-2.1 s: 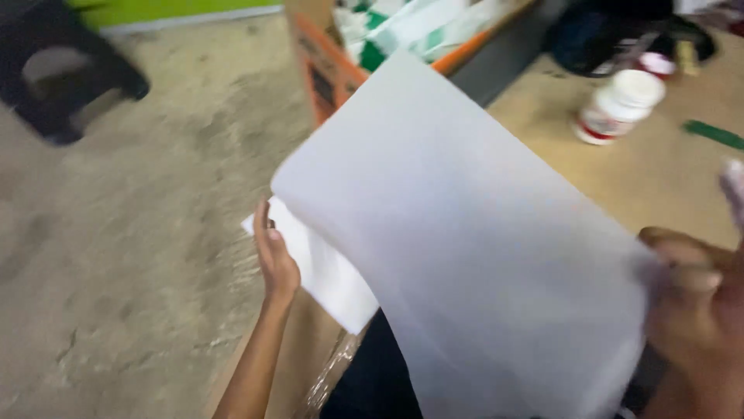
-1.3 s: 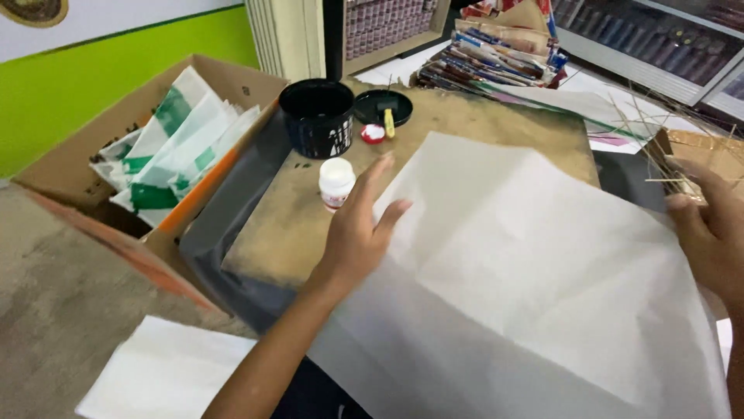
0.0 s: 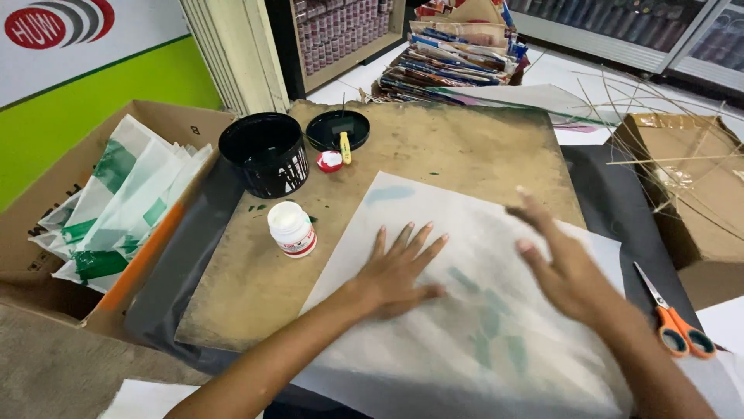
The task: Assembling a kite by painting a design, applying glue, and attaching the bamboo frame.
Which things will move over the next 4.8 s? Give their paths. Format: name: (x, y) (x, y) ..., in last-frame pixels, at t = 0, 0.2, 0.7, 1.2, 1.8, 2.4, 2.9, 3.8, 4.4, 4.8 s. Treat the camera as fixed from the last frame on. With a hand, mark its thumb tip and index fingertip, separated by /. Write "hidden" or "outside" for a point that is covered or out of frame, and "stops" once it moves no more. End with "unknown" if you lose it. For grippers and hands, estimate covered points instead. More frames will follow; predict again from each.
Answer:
white translucent paper sheet: (465, 308) (462, 293) (460, 277) (463, 258) (459, 245) (475, 251) (488, 251) (462, 264) (463, 276) (454, 279)
left hand: (449, 290)/(446, 238) (449, 273)/(449, 223) (453, 258)/(447, 212) (449, 243)/(442, 202) (449, 238)/(436, 199) (462, 241)/(456, 200) (483, 233)/(466, 190) (433, 305)/(419, 245) (424, 334)/(431, 275) (409, 326)/(412, 265)
right hand: (520, 243)/(520, 193) (496, 264)/(503, 218) (484, 245)/(495, 208) (483, 224)/(493, 186) (468, 226)/(475, 188) (493, 244)/(498, 204) (523, 260)/(526, 215) (490, 255)/(493, 209) (488, 260)/(503, 214) (471, 285)/(488, 238)

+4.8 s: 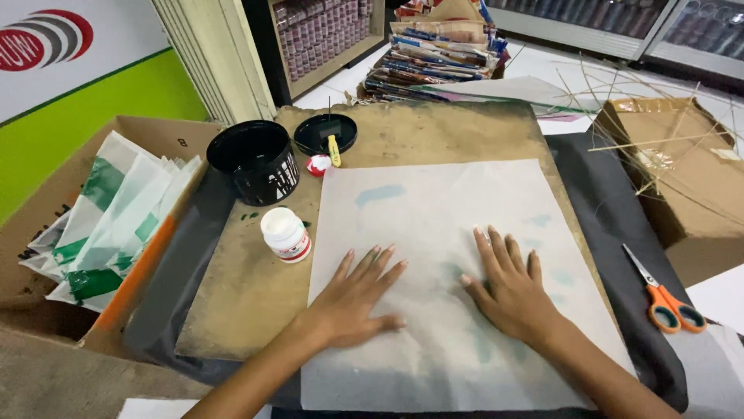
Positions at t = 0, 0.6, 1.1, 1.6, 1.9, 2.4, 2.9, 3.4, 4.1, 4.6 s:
white translucent paper sheet: (448, 274) (459, 279) (471, 261) (466, 250) (467, 249) (481, 251) (477, 261) (465, 266) (467, 266) (478, 253)
left hand: (406, 322)/(406, 263) (426, 342)/(432, 277) (427, 344)/(431, 279) (432, 292)/(413, 240) (440, 291)/(424, 235) (440, 309)/(427, 255) (433, 299)/(423, 247) (419, 286)/(400, 241) (417, 274)/(404, 226) (420, 246)/(411, 199)
right hand: (464, 278)/(477, 231) (490, 262)/(505, 217) (490, 252)/(504, 204) (462, 267)/(479, 221) (458, 263)/(475, 218) (491, 267)/(500, 219) (478, 252)/(488, 208) (460, 254)/(464, 209) (469, 251)/(483, 209) (468, 247)/(474, 205)

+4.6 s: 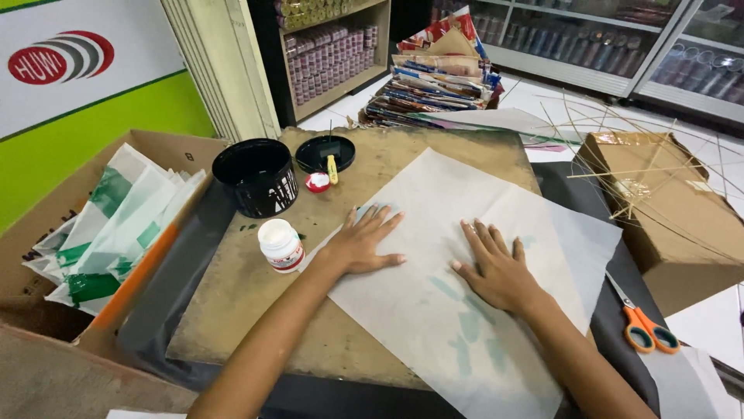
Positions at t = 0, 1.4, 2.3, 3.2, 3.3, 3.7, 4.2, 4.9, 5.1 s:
white translucent paper sheet: (463, 268) (462, 258) (449, 259) (426, 250) stops
left hand: (408, 259)/(402, 216) (359, 252)/(348, 223) (364, 264)/(346, 219) (421, 252)/(411, 230) (431, 246)/(423, 225) (534, 225)/(530, 203) (636, 216)/(639, 193) (616, 187)/(625, 170) (625, 185)/(629, 169)
right hand: (454, 263)/(462, 224) (438, 241)/(449, 207) (463, 262)/(472, 213) (473, 249)/(474, 214) (479, 241)/(479, 212) (610, 240)/(618, 216) (741, 260)/outside (686, 211)/(686, 185) (713, 195)/(720, 169)

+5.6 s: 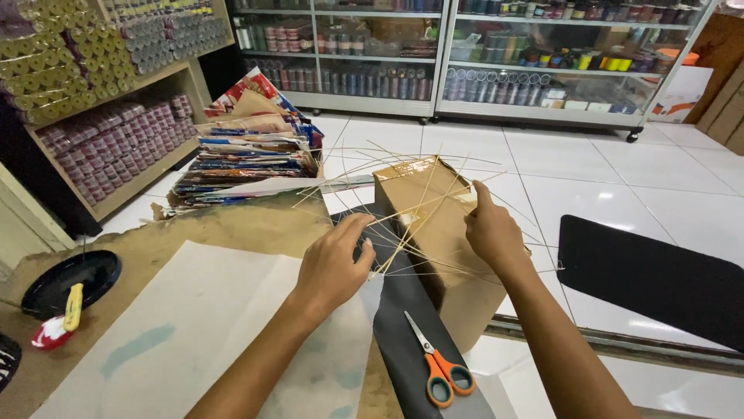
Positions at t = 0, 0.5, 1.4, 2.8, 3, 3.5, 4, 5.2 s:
bamboo kite frame with string: (430, 200) (414, 152) (143, 107) (163, 341) (145, 371) (162, 399) outside outside
left hand: (368, 242)/(372, 219) (356, 230)/(353, 195) outside outside/(18, 373) outside/(1, 377) outside outside outside
right hand: (469, 221)/(476, 186) (489, 186)/(510, 146) (362, 285)/(401, 206) outside/(223, 344) outside/(214, 350) outside/(255, 387) outside outside

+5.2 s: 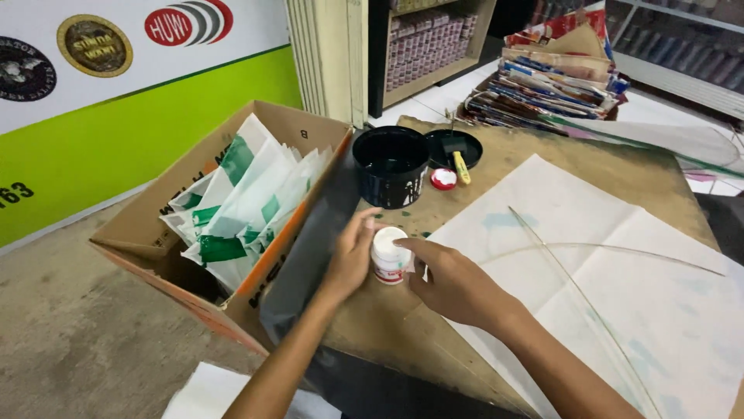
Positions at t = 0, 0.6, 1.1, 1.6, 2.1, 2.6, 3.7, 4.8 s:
white glue jar with red label: (391, 256) (416, 279) (418, 284) (421, 289) (411, 272) (416, 277) (413, 277) (390, 247)
left hand: (370, 221)/(383, 208) (414, 265)/(423, 236) (420, 276)/(429, 250) (428, 281)/(435, 253) (396, 258)/(412, 234) (406, 269)/(422, 245) (403, 258)/(414, 238) (367, 227)/(384, 214)
right hand: (414, 277)/(398, 245) (431, 314)/(416, 285) (436, 323)/(417, 301) (448, 325)/(434, 289) (417, 310)/(413, 286) (424, 325)/(414, 293) (435, 348)/(412, 305) (470, 268)/(453, 225)

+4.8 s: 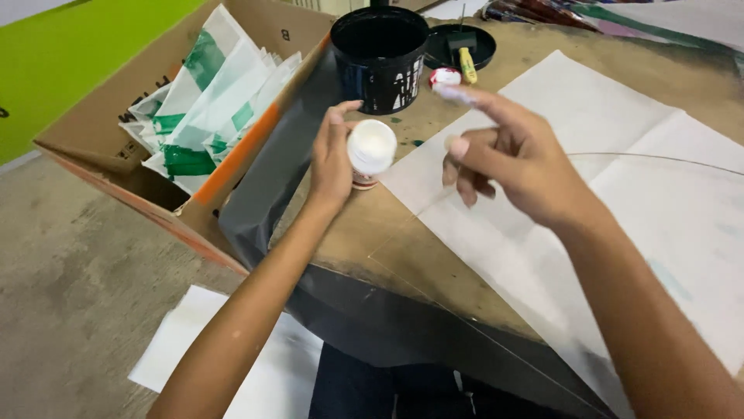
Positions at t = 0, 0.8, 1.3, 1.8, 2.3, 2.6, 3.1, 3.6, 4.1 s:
bamboo kite frame with string: (593, 198) (627, 239) (640, 270) (612, 259) (591, 225) (588, 228) (589, 228) stops
left hand: (333, 114)/(360, 106) (539, 187)/(537, 148) (553, 137)/(539, 140) (536, 151)/(539, 152) (536, 126)/(541, 121) (538, 135)/(541, 124) (532, 141)/(529, 121) (533, 130)/(536, 115) (521, 130)/(534, 112)
right hand: (454, 147)/(436, 92) (642, 284)/(662, 211) (684, 359)/(722, 290) (617, 273)/(662, 205) (548, 165)/(551, 125) (549, 166)/(552, 127) (542, 165)/(546, 138) (531, 164)/(558, 120) (543, 150)/(550, 146)

